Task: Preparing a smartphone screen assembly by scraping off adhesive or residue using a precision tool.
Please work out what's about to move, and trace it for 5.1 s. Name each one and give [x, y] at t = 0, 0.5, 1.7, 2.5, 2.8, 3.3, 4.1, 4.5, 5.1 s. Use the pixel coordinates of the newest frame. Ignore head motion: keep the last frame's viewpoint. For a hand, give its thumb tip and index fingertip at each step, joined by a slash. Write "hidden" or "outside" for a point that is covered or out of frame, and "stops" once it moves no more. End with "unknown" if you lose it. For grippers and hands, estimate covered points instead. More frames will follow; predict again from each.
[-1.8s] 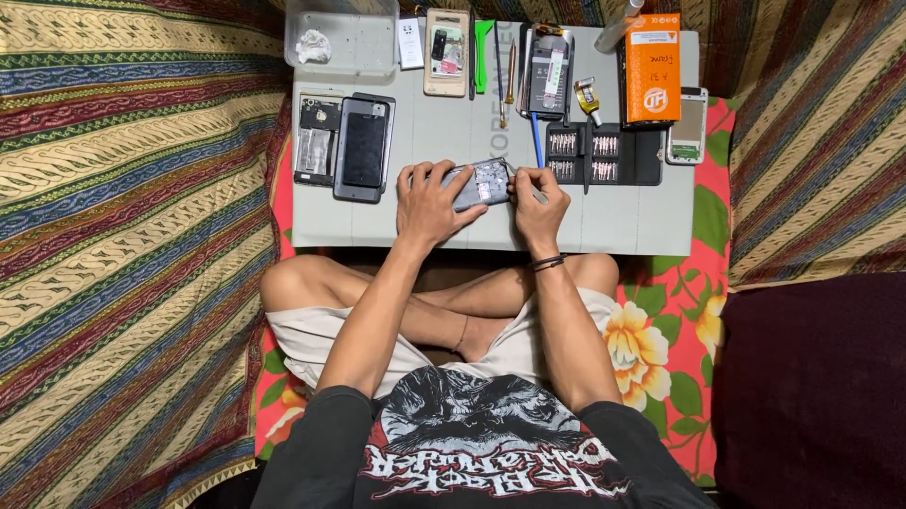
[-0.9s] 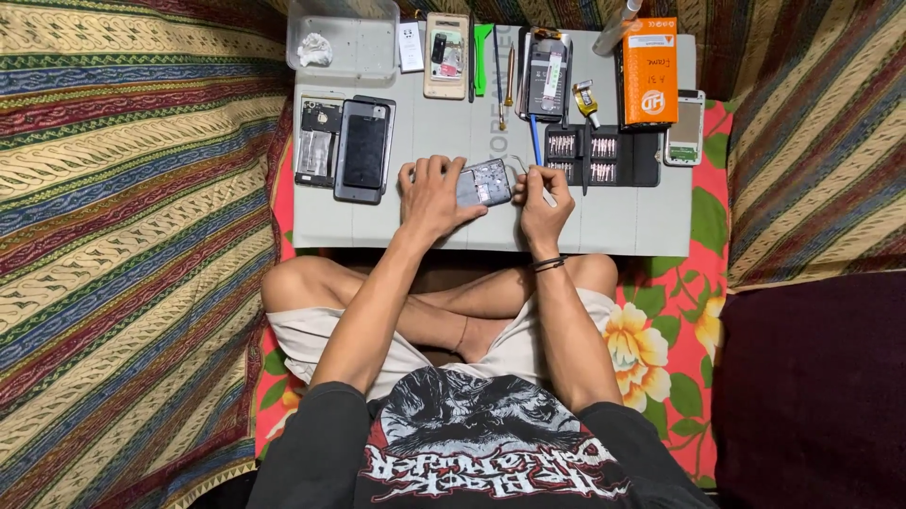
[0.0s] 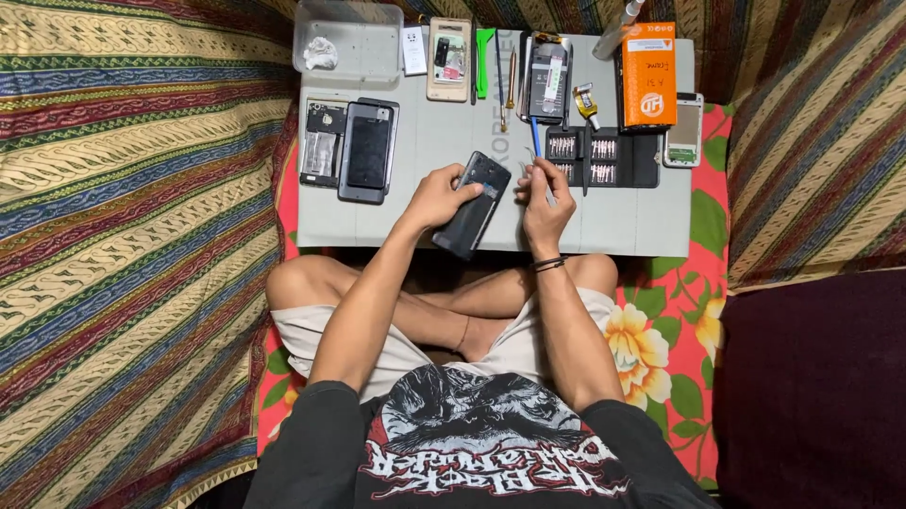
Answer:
black smartphone with exposed back frame: [471, 205] [497, 266] [511, 284] [512, 282] [513, 280] [513, 279] stops
curved metal tweezers: [541, 175] [603, 174] [573, 238] [567, 239] [567, 241] [568, 241] [564, 240] [553, 254] [539, 258]
left hand: [478, 191]/[471, 188] [491, 229]/[496, 230] [505, 253]/[519, 222] [513, 258]/[520, 225] [511, 253]/[520, 214] [510, 253]/[516, 218] [510, 256]/[515, 221] [511, 254]/[515, 217] [512, 250]/[515, 213]
right hand: [540, 167]/[536, 160] [604, 161]/[588, 160] [549, 219]/[548, 223] [543, 214]/[542, 226] [544, 216]/[542, 225] [543, 214]/[542, 228] [538, 218]/[537, 227] [525, 229]/[527, 232] [514, 239]/[518, 234]

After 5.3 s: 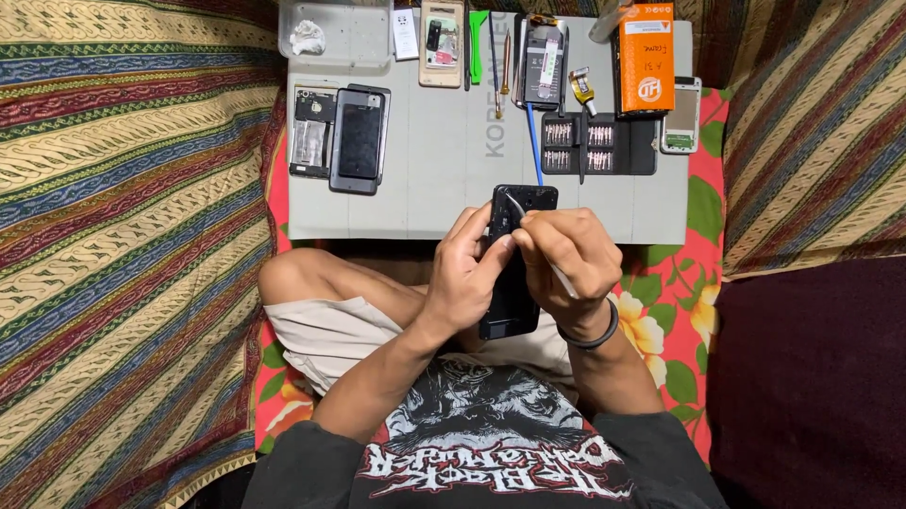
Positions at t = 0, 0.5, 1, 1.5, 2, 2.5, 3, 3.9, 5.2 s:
black smartphone with exposed back frame: [517, 262] [524, 268] [529, 269] [532, 258] [526, 244] [526, 250] [524, 265] [519, 268] [519, 272]
curved metal tweezers: [542, 246] [579, 224] [581, 218] [577, 221] [561, 238] [572, 244] [600, 221] [579, 235] [572, 234]
left hand: [515, 239]/[516, 200] [494, 239]/[510, 202] [503, 247]/[516, 210] [509, 251]/[516, 209] [512, 242]/[511, 197] [506, 242]/[509, 202] [493, 238]/[502, 201] [490, 247]/[502, 208] [492, 248]/[506, 212]
right hand: [515, 226]/[518, 219] [545, 199]/[547, 215] [551, 191]/[551, 209] [551, 191]/[551, 210] [538, 204]/[541, 220] [552, 223]/[552, 227] [574, 208]/[581, 205] [545, 220]/[554, 225] [541, 219]/[546, 223]

